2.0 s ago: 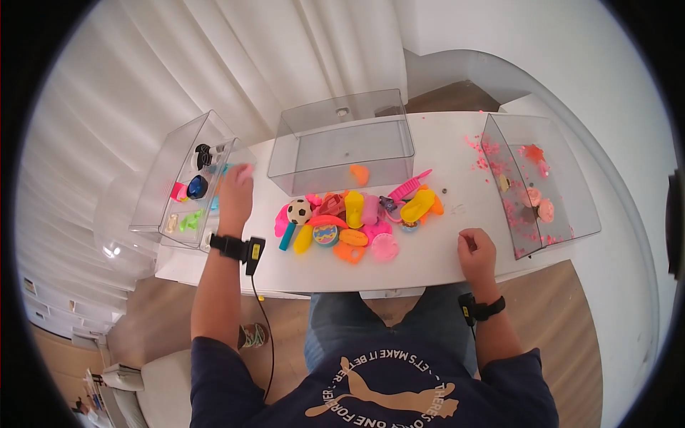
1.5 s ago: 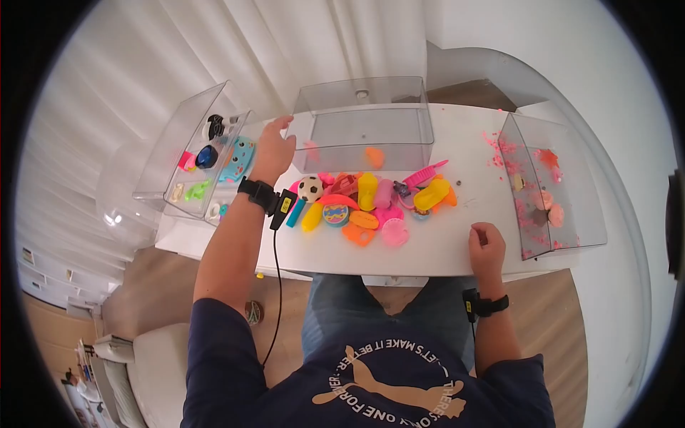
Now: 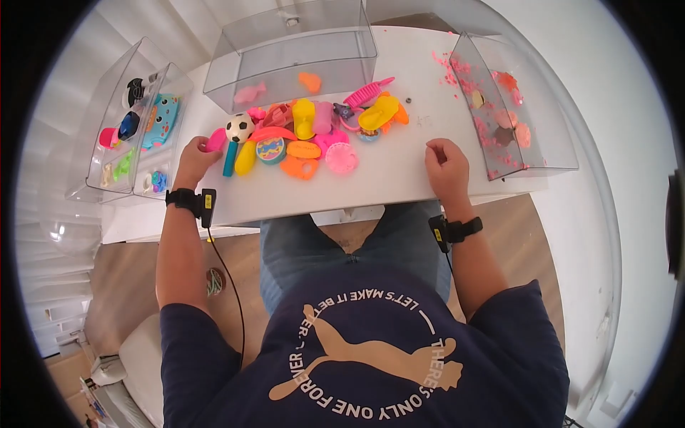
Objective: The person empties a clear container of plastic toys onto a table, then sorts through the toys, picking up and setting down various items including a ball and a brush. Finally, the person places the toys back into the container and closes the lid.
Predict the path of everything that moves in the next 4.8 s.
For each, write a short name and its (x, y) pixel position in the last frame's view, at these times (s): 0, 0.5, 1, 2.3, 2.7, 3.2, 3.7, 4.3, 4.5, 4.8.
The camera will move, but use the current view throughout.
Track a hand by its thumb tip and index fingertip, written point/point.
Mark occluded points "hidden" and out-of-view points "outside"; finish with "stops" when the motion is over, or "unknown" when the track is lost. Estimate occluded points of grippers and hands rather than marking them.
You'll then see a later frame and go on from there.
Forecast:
magenta oval toy dish: (216, 140) (210, 143) (183, 107) (268, 90) stops
curved red toy sausage: (274, 133) (274, 133) (274, 133) (279, 131) (255, 48) (263, 68) stops
coral red plastic toy: (278, 116) (278, 116) (278, 116) (278, 116) (278, 116) (278, 116) (287, 113) (272, 48) (288, 54) (288, 54)
left hand: (219, 152)/(209, 142) (212, 150)/(208, 143) (189, 118)/(184, 111) (259, 138)/(257, 128) (241, 67)/(236, 61) (269, 126)/(269, 106) (279, 120)/(275, 115) (266, 56)/(263, 44) (255, 57)/(249, 43) (251, 108)/(251, 96)

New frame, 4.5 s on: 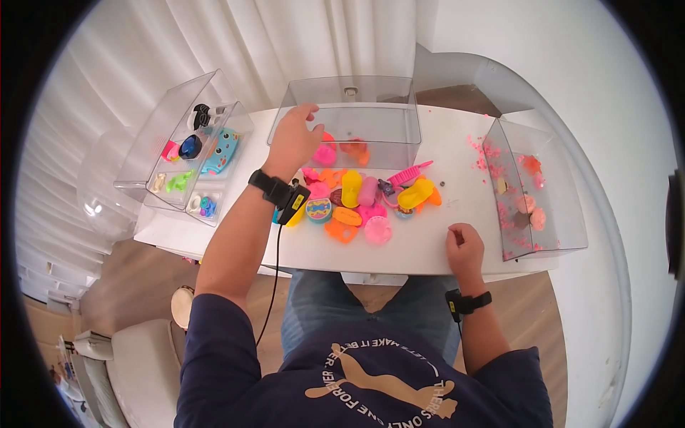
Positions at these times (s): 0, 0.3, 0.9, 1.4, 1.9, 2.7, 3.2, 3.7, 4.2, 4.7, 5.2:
soccer ball rattle with blue handle: hidden hidden (292, 183) (271, 174) (365, 115) (394, 140) (394, 140) (394, 140) (401, 137) (382, 109) (382, 109)
yellow toy corn cob: (296, 216) (296, 216) (296, 216) (296, 216) (296, 216) (296, 216) (294, 189) (370, 128) (393, 139) (365, 120) (357, 137)
left hand: (320, 126)/(316, 111) (309, 170)/(310, 159) (296, 195)/(285, 169) (269, 192)/(263, 190) (346, 127)/(347, 114) (297, 216)/(290, 195) (301, 192)/(296, 180) (365, 133)/(359, 121) (388, 143)/(382, 134) (357, 124)/(354, 114) (328, 129)/(328, 117)

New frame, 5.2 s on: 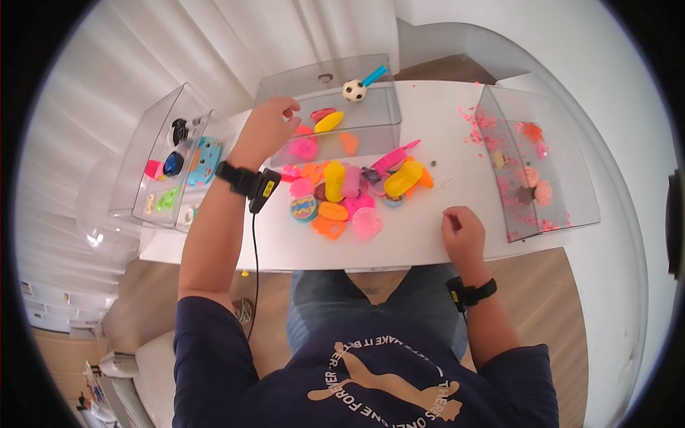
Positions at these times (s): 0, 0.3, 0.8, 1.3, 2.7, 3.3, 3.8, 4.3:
small bright pink toy: (290, 171) (290, 171) (294, 174) (270, 146) (283, 120) stops
red toy knife: (288, 179) (288, 179) (288, 179) (288, 179) (264, 194) (308, 170) (347, 150) (347, 150)
pink round toy shell: (302, 188) (302, 188) (302, 188) (302, 188) (302, 188) (302, 188) (300, 187) (283, 186)
left hand: (297, 124)/(296, 111) (291, 190)/(295, 177) (283, 178)/(290, 171) (269, 154)/(267, 144) (254, 208)/(252, 203) (276, 137)/(274, 127) (303, 191)/(292, 175) (288, 189)/(284, 179)

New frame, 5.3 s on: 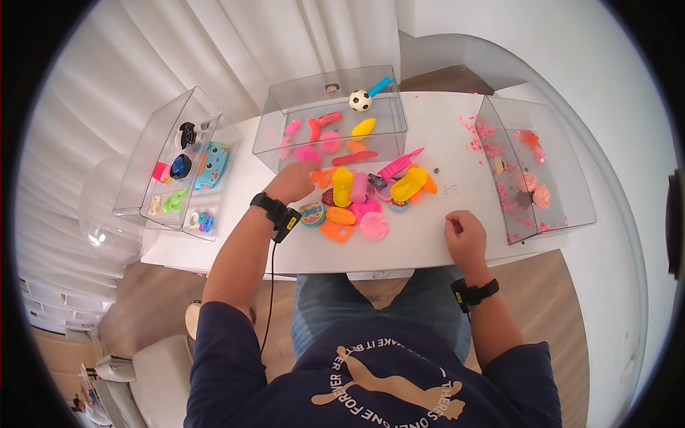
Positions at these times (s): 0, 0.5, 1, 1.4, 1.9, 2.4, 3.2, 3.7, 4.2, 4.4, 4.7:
flat orange bear-shaped toy: (321, 178) (309, 187) (294, 122) (330, 131) stops
yellow toy slipper: (342, 186) (342, 186) (342, 186) (342, 186) (342, 186) (337, 184) (316, 133) stops
round blue toy can: (312, 214) (312, 214) (312, 214) (312, 214) (312, 214) (312, 214) (312, 214) (312, 212) (291, 186) (284, 143) (299, 129)
left hand: (309, 184)/(317, 167) (298, 191)/(298, 181) (289, 139)/(284, 135) (287, 175)/(279, 161) (337, 181)/(330, 168) (335, 175)/(329, 174) (306, 175)/(303, 161) (314, 222)/(312, 200) (298, 198)/(290, 177) (294, 157)/(282, 137) (304, 140)/(292, 123)

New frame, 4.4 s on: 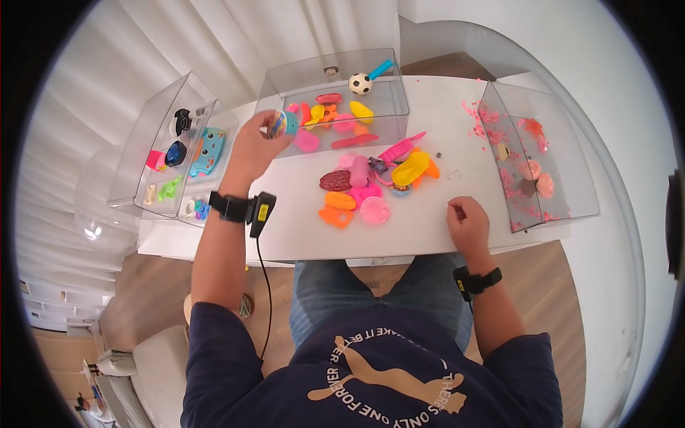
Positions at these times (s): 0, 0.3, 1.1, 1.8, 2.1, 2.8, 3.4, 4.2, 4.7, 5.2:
round blue toy can: (281, 125) (296, 112) (329, 135) stops
dark red toy steak: (336, 181) (336, 181) (338, 180) (329, 175) (309, 128) (316, 102) stops
pale pink flat toy: (347, 162) (347, 162) (347, 162) (347, 162) (347, 162) (347, 162) (343, 166) (285, 147) stops
left hand: (292, 139)/(279, 119) (302, 122)/(290, 106) (330, 186)/(329, 169) (323, 185)/(321, 173) (307, 142)/(307, 136) (341, 171)/(349, 149) (330, 165)/(334, 160) (279, 129)/(271, 112) (276, 227)/(267, 214) (273, 227)/(262, 216)
right hand: (452, 208)/(453, 205) (452, 207)/(453, 205) (452, 207)/(453, 204) (452, 207)/(453, 205) (452, 208)/(453, 206) (452, 208)/(453, 204) (452, 209)/(453, 206) (452, 208)/(453, 206) (450, 209)/(451, 203) (437, 144)/(433, 128)

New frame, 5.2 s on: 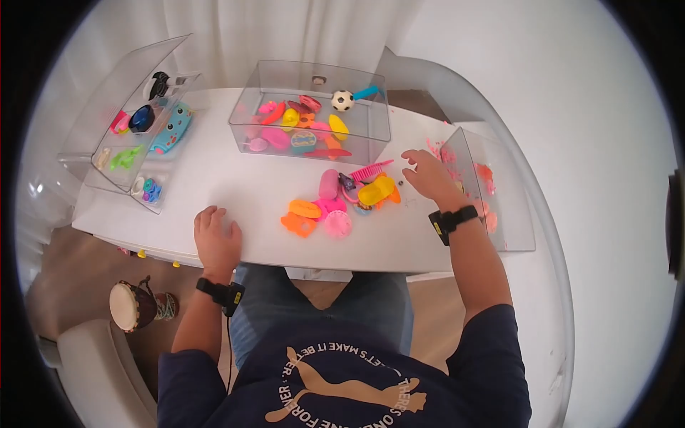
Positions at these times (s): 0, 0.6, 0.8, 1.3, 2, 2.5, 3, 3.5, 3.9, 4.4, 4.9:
pink toy hairbrush: (368, 171) (371, 173) (369, 168) (373, 109) (329, 128) stops
yellow toy slipper: (377, 190) (377, 190) (377, 190) (377, 190) (377, 190) (372, 196) (360, 190) (317, 140) stops
orange toy bottle: (395, 196) (395, 196) (395, 196) (395, 196) (395, 196) (395, 196) (395, 196) (395, 196) (401, 189) (394, 170) (338, 120)
right hand: (406, 173)/(404, 159) (396, 162)/(391, 158) (401, 155)/(397, 152) (402, 111)/(395, 109) (395, 190)/(391, 172) (383, 200)/(373, 187) (379, 189)/(375, 189) (388, 137)/(388, 131) (403, 195)/(405, 180) (395, 181)/(398, 171) (354, 152)/(357, 137)

